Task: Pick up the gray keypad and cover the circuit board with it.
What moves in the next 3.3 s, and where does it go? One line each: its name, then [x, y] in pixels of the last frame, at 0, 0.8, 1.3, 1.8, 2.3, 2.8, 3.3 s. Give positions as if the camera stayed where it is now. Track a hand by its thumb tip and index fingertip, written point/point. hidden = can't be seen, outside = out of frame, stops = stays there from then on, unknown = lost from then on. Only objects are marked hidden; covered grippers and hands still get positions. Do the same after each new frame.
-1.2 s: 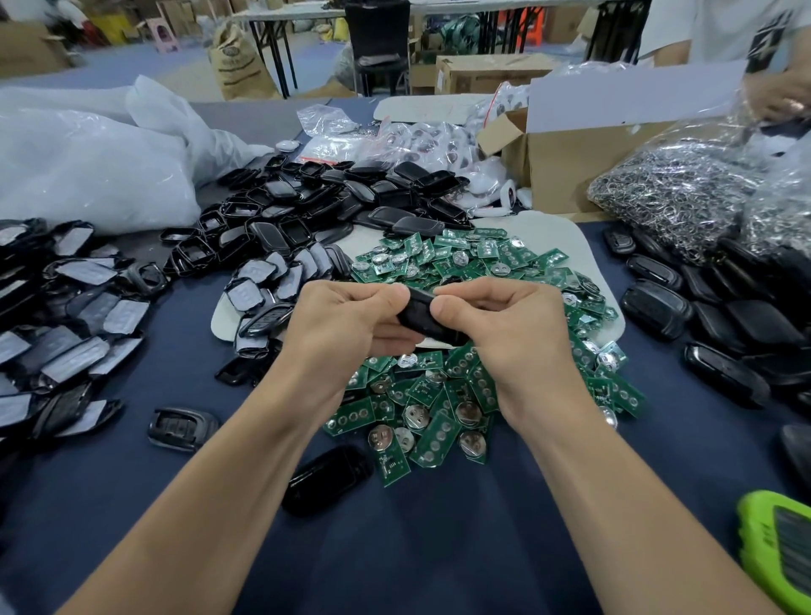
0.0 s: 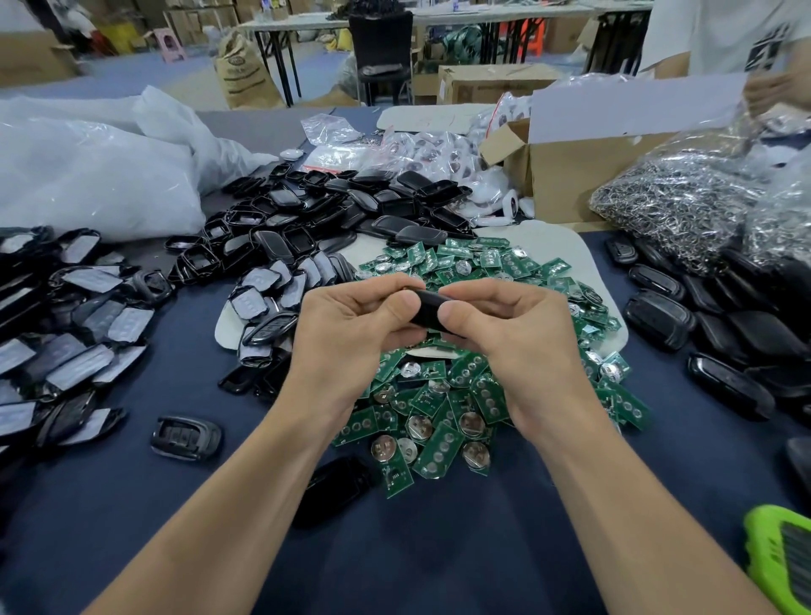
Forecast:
black key fob: [431, 309] [429, 299] [423, 312] [413, 316] [407, 311] [423, 297] [427, 290]
left hand: [413, 296]/[425, 285] [427, 307]/[422, 266] [432, 315]/[436, 278] [433, 313]/[436, 305] [427, 306]/[425, 290] [424, 314]/[418, 275] [422, 305]/[423, 272]
right hand: [437, 310]/[440, 295] [432, 320]/[437, 298] [430, 317]/[428, 290] [441, 316]/[434, 309] [440, 319]/[436, 306] [439, 323]/[439, 310] [441, 325]/[444, 273]

